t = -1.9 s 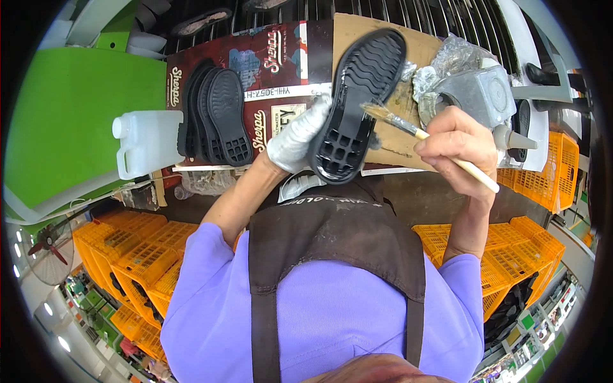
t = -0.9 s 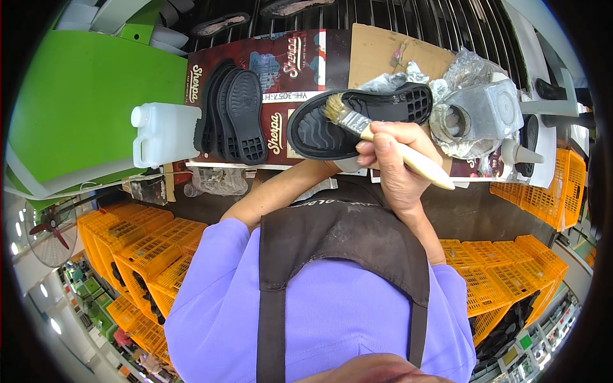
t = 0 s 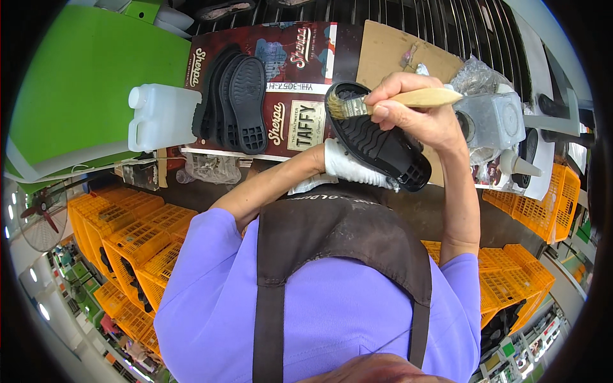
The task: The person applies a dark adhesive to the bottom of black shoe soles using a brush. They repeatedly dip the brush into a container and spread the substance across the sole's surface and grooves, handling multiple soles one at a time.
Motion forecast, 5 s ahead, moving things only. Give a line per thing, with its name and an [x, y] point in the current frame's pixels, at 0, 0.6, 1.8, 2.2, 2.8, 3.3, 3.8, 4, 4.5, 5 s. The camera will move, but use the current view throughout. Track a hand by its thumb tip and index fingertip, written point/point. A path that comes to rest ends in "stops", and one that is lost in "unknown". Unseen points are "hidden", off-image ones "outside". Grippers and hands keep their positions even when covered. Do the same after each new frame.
wooden-handled brush: [391, 101] [423, 103] [417, 98] [424, 92] [376, 155] [391, 124] [411, 127] [406, 121] [410, 124] [414, 115]
black shoe sole: [376, 139] [364, 111] [354, 119] [359, 119] [346, 101] [351, 107] [342, 84] [340, 80] [311, 65] [282, 107]
left hand: [386, 176]/[402, 146] [367, 126]/[383, 120] [320, 100]/[355, 110] [337, 125]/[352, 123] [317, 93]/[354, 100] [322, 96]/[357, 107] [327, 92]/[345, 87] [330, 92]/[337, 76] [339, 105]/[335, 74] [328, 127]/[329, 98]
right hand: [375, 108]/[372, 103] [417, 99]/[408, 95] [410, 99]/[408, 88] [408, 83]/[407, 82] [368, 162]/[360, 149] [384, 127]/[376, 111] [394, 122]/[387, 122] [392, 115]/[388, 112] [394, 121]/[393, 119] [395, 109]/[395, 109]

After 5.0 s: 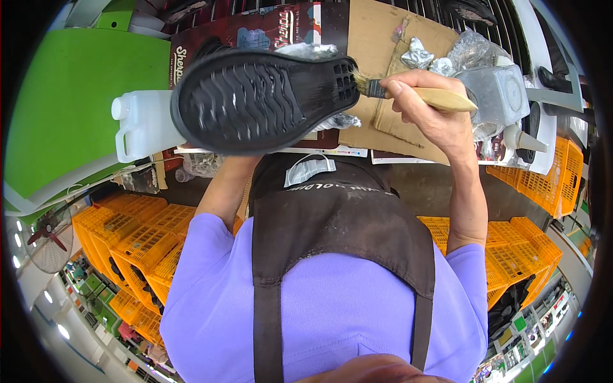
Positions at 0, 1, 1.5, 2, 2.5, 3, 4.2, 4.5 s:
wooden-handled brush: [412, 94] [394, 122] [409, 71] [404, 72] [445, 99] [450, 112] [490, 133] [471, 116]
black shoe sole: [268, 98] [307, 110] [328, 77] [332, 82] [324, 93] hidden hidden hidden
black shoe sole: [234, 96] [234, 96] [234, 96] [234, 96] [234, 96] [234, 96] [233, 89] [250, 87]
left hand: [319, 113]/[318, 83] [316, 77]/[315, 62] [290, 74]/[338, 81] [294, 80]/[338, 89] [295, 87]/[332, 90] unknown
right hand: [391, 89]/[391, 88] [396, 93]/[382, 114] [398, 76]/[391, 61] [390, 75]/[386, 67] [446, 95]/[436, 87] [453, 106]/[446, 100] [488, 128]/[486, 124] [464, 108]/[466, 105]

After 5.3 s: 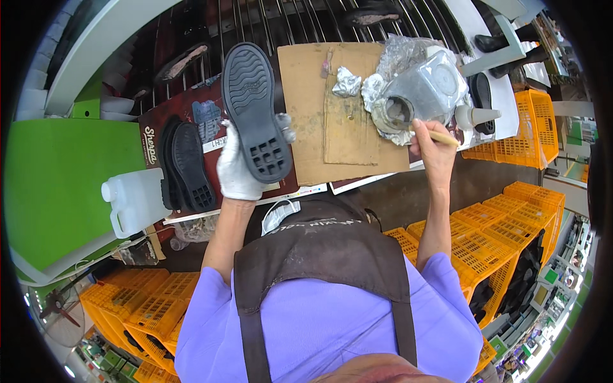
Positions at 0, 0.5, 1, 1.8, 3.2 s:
wooden-handled brush: [426, 132] [437, 137] [396, 137] [370, 136] [322, 153]
black shoe sole: [255, 112] [266, 106] [294, 112] [298, 118] [315, 119]
left hand: [224, 125]/[267, 107] [296, 112]/[284, 78] [353, 129]/[328, 76] [345, 138]/[339, 112] [347, 152]/[344, 134]
right hand: [416, 122]/[415, 128] [443, 132]/[434, 125] [395, 164]/[397, 125] [357, 153]/[367, 122] [308, 167]/[312, 137]

